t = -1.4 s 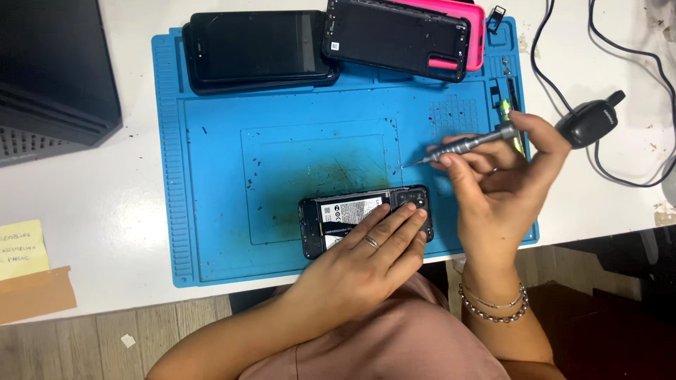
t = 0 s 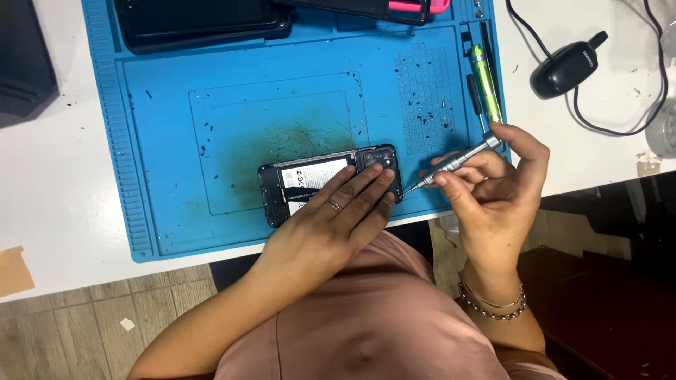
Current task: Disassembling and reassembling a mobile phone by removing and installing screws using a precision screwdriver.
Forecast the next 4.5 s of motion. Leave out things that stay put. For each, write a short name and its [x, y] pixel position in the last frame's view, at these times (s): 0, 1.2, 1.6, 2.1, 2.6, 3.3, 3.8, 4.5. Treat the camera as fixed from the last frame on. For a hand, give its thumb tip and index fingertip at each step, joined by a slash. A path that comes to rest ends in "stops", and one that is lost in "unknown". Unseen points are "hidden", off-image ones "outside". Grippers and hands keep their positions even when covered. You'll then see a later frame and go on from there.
silver precision screwdriver: [455, 164] [458, 162] [460, 160] [458, 161] [455, 167] [430, 192] [438, 186] [439, 196]
left hand: [371, 216]/[391, 199] [376, 223]/[400, 202] [373, 219]/[390, 208] [373, 219]/[387, 208] [376, 219]/[385, 212] stops
right hand: [438, 174]/[496, 133] [442, 172]/[502, 130] [443, 169]/[506, 128] [444, 169]/[504, 129] [437, 179]/[497, 135] [421, 205]/[465, 171] [429, 199]/[478, 167] [412, 207]/[486, 192]

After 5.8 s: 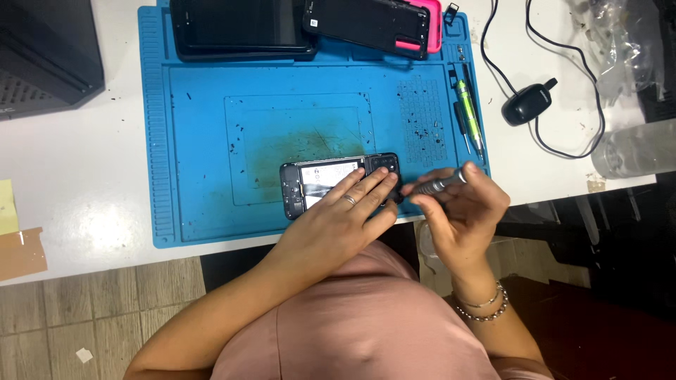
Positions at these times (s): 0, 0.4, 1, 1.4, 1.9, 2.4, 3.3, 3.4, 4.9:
silver precision screwdriver: [435, 186] [436, 188] [435, 182] [439, 180] [435, 183] [441, 189] [439, 185] [434, 182] [410, 82]
left hand: [371, 220]/[386, 209] [369, 212]/[388, 204] [373, 213]/[388, 203] [372, 212]/[385, 204] [374, 213]/[386, 203] [374, 211]/[383, 208] [373, 212]/[383, 208] [371, 212]/[383, 206] [370, 204]/[388, 190]
right hand: [415, 199]/[466, 171] [417, 200]/[468, 178] [419, 195]/[468, 166] [433, 194]/[476, 164] [428, 199]/[466, 169] [419, 201]/[478, 182] [424, 198]/[474, 171] [422, 198]/[466, 167] [393, 97]/[437, 43]

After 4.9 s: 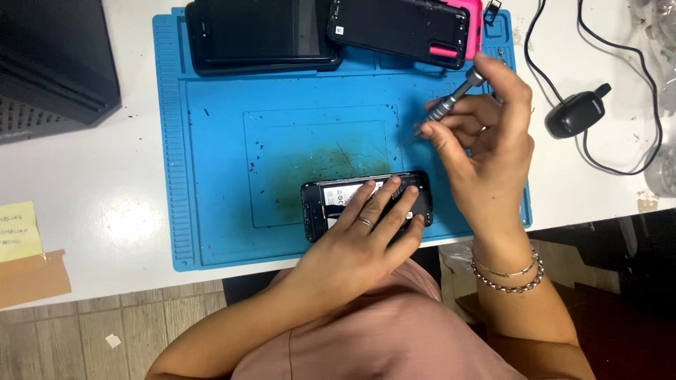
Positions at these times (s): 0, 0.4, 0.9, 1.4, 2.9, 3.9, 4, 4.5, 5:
silver precision screwdriver: [446, 106] [432, 106] [489, 150] [484, 176] [476, 138] [438, 132] [438, 133] [438, 137] [432, 149]
right hand: [425, 121]/[481, 63] [413, 122]/[460, 64] [463, 162]/[537, 116] [468, 187]/[525, 143] [460, 146]/[523, 102] [424, 146]/[473, 93] [424, 148]/[474, 95] [422, 153]/[478, 101] [413, 169]/[468, 125]

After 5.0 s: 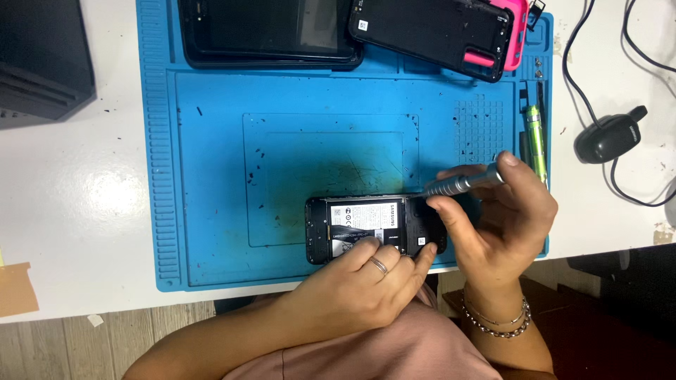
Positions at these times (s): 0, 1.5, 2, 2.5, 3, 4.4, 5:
silver precision screwdriver: [458, 184] [452, 194] [497, 170] [461, 149] [510, 169] [515, 203] [510, 227]
right hand: [432, 201]/[506, 164] [440, 208]/[492, 179] [464, 183]/[566, 140] [431, 167]/[507, 117] [473, 178]/[576, 134] [491, 216]/[574, 177] [484, 240]/[567, 222]

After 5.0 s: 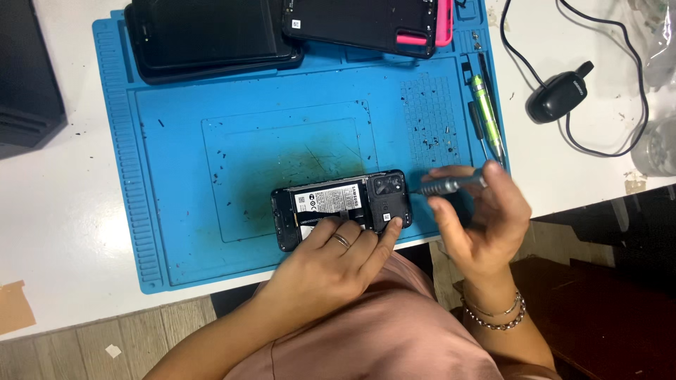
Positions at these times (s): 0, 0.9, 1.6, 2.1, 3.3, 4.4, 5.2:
left hand: [372, 246]/[398, 219] [369, 246]/[397, 221] [365, 248]/[396, 226] [371, 258]/[393, 233] [362, 245]/[394, 222] stops
right hand: [434, 203]/[490, 169] [434, 192]/[479, 160] [413, 197]/[480, 173] [422, 197]/[485, 157] [430, 199]/[471, 169] [432, 197]/[477, 164] [420, 197]/[482, 161]

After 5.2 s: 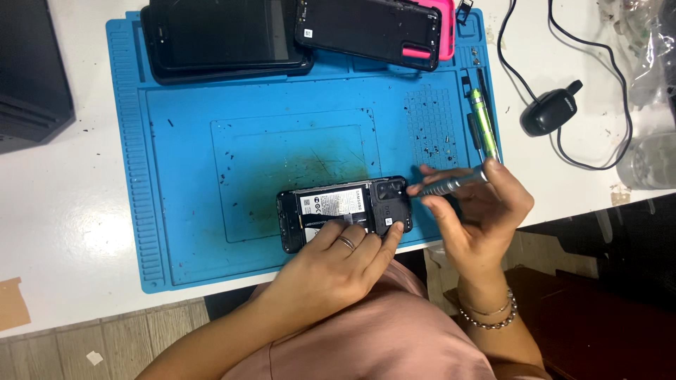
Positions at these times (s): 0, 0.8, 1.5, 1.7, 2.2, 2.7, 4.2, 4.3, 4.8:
silver precision screwdriver: [449, 185] [454, 173] [455, 176] [460, 183] [458, 195] [449, 197] [441, 211] [443, 213] [457, 201]
right hand: [424, 201]/[486, 167] [431, 185]/[494, 146] [430, 188]/[494, 150] [437, 192]/[503, 158] [436, 205]/[501, 172] [431, 212]/[484, 174] [423, 223]/[473, 197] [412, 219]/[478, 203] [419, 218]/[500, 181]

